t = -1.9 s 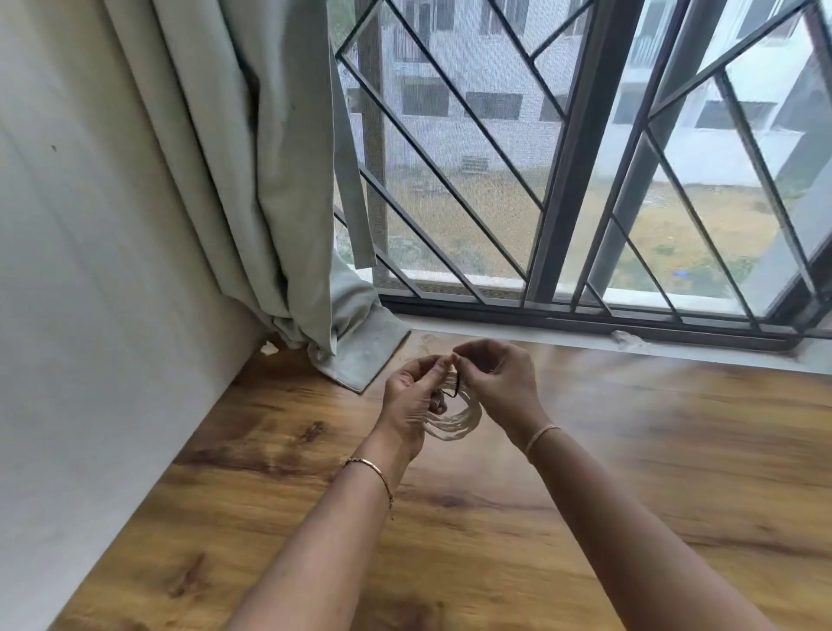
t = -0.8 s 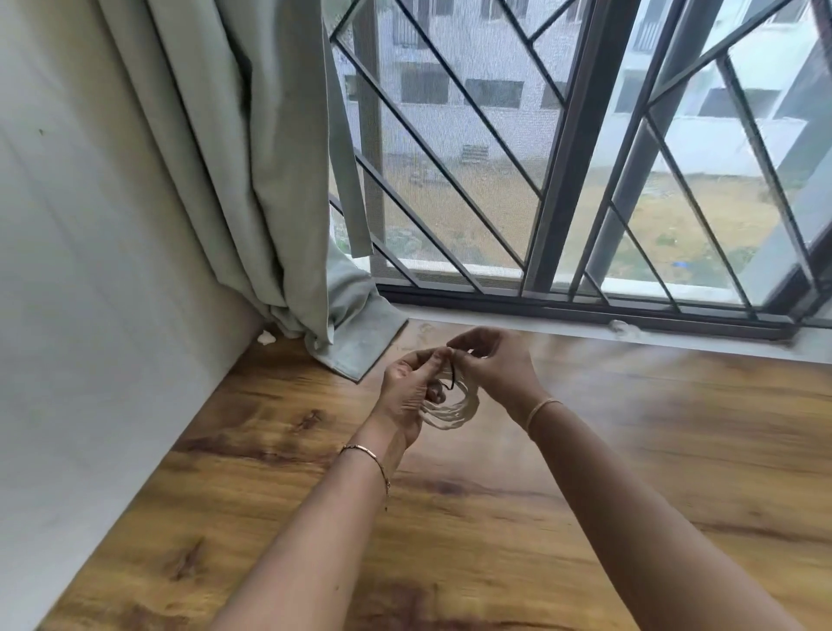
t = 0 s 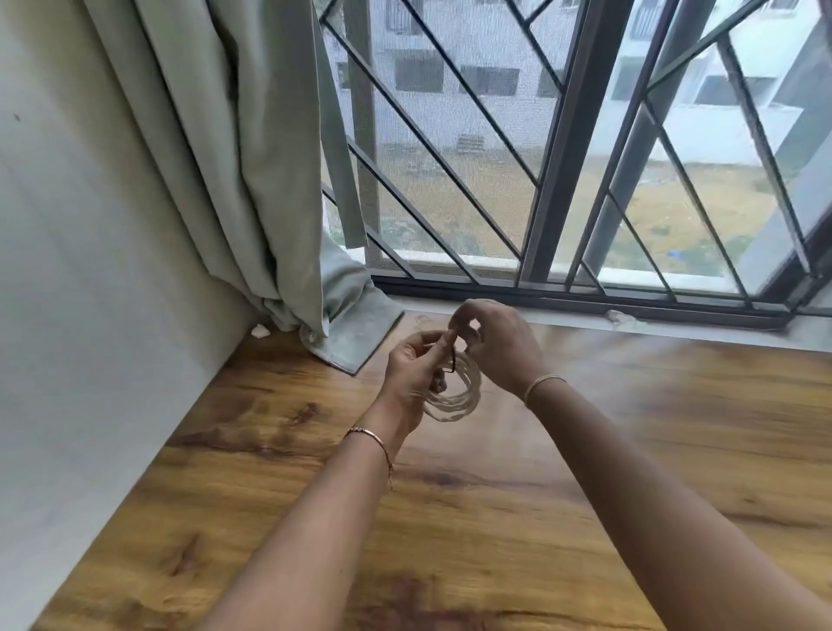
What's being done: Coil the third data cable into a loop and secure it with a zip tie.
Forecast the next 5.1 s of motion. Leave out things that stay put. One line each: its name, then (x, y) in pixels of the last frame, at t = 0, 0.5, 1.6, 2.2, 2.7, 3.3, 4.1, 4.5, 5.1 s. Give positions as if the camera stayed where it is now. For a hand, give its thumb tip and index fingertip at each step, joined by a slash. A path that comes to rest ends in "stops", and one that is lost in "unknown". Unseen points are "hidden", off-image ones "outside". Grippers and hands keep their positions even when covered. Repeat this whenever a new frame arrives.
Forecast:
coiled white cable with black zip tie: (452, 388) (448, 385) (457, 383) (460, 381) (475, 383) (480, 381) (487, 377) (475, 375) (474, 372)
left hand: (454, 336)/(452, 337) (448, 336)/(446, 338) (457, 338)/(455, 343) (460, 334)/(455, 344) (478, 342)/(479, 348) (486, 346)/(486, 351) (490, 357)/(490, 345) (478, 351)/(477, 348) (480, 346)/(478, 344)
right hand: (462, 326)/(454, 326) (448, 327)/(446, 330) (474, 304)/(468, 303) (457, 319)/(461, 322) (471, 316)/(475, 320) (482, 316)/(484, 321) (495, 341)/(487, 353) (487, 360)/(476, 364) (467, 370)/(485, 344)

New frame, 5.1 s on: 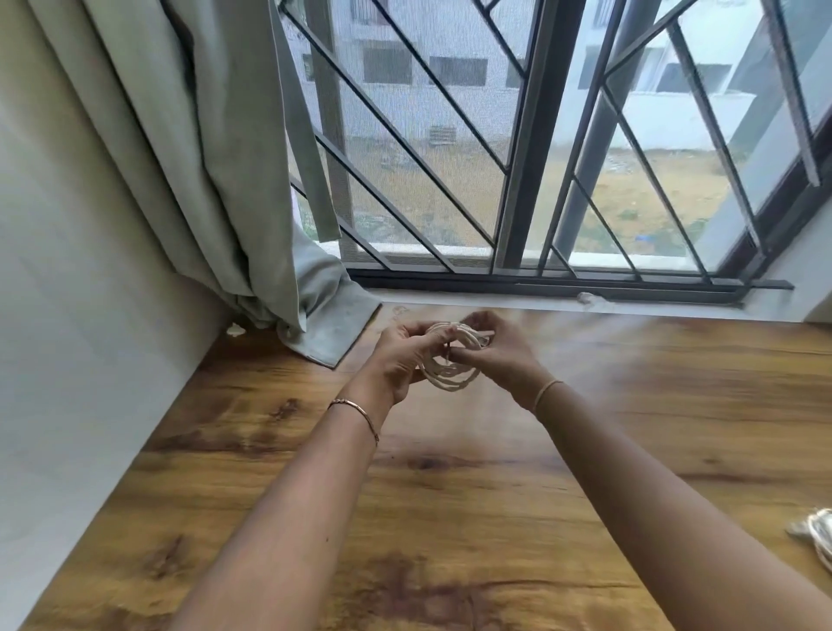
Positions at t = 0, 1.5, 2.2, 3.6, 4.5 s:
coiled white cable with black zip tie: (451, 356) (479, 385) (562, 431) (748, 525) (743, 529)
coiled white cable with black zip tie: (819, 536) (819, 536) (819, 536) (819, 536) outside
left hand: (456, 330)/(454, 329) (485, 361)/(480, 356) (572, 400)/(571, 405) (718, 500)/(730, 500) (752, 491)/(727, 487)
right hand: (444, 355)/(461, 329) (483, 346)/(479, 343) (570, 416)/(574, 400) (780, 530)/(773, 543) outside

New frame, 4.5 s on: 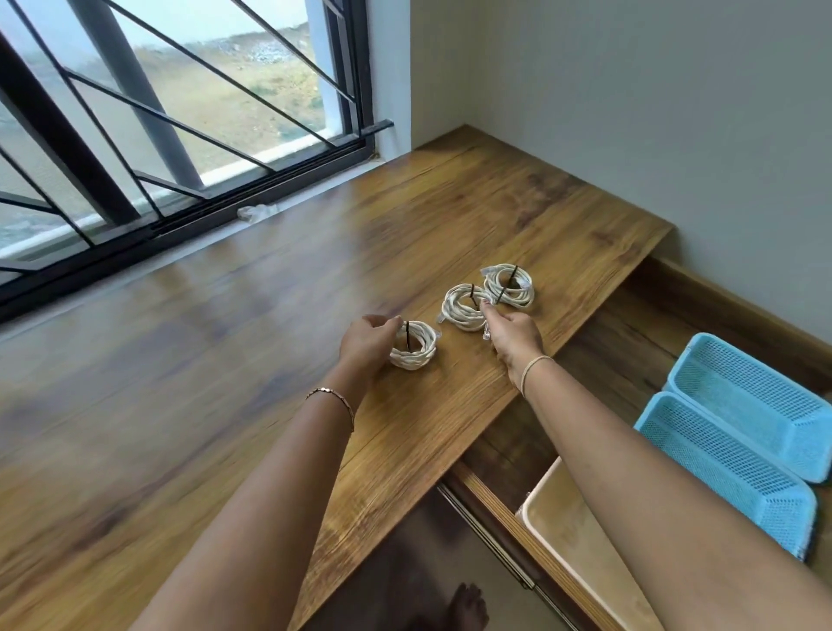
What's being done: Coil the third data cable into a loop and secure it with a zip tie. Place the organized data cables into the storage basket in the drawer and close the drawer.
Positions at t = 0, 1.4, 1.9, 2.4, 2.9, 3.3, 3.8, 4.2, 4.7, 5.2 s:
coiled white cable with black zip tie: (411, 345) (562, 439) (624, 512) (599, 527) (599, 546) (632, 558) (648, 561) stops
coiled white cable with black zip tie: (467, 307) (609, 393) (699, 435) (682, 445) (682, 454) (688, 471) (684, 484) stops
left hand: (399, 315)/(392, 321) (588, 462)/(571, 462) (660, 534)/(641, 525) (613, 528)/(597, 526) (624, 554)/(591, 539) (675, 573)/(630, 552) (707, 586)/(669, 565) (697, 466)/(649, 450) (580, 352)/(550, 338) (527, 337)/(511, 328)
right hand: (482, 296)/(483, 327) (639, 396)/(647, 393) (739, 448)/(715, 437) (710, 450)/(703, 443) (708, 454)/(714, 451) (711, 463)/(701, 450) (703, 456)/(698, 447) (702, 383)/(686, 381) (581, 288)/(569, 279) (519, 271)/(517, 275)

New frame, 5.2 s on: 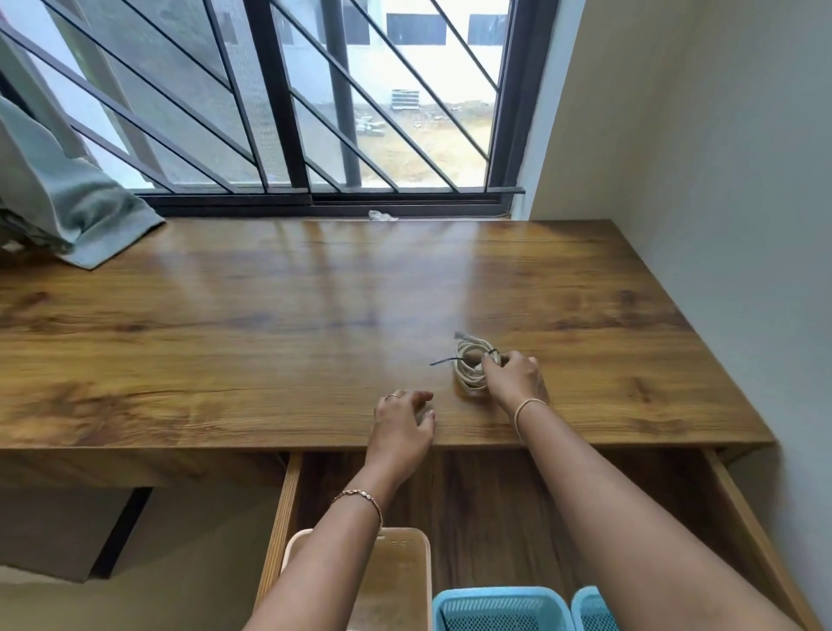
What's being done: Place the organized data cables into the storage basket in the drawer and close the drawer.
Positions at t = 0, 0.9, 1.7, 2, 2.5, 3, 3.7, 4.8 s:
coiled white cable with black zip tie: (476, 364) (554, 451) outside outside outside outside outside hidden
wooden desk drawer: (514, 566) (514, 566) (514, 566) (514, 566) (514, 566) outside (525, 604) (495, 463)
left hand: (430, 406)/(431, 391) (479, 500)/(478, 465) outside outside outside outside outside (430, 492)/(425, 481)
right hand: (485, 352)/(498, 361) (564, 443)/(577, 452) outside outside outside outside outside (598, 452)/(602, 473)

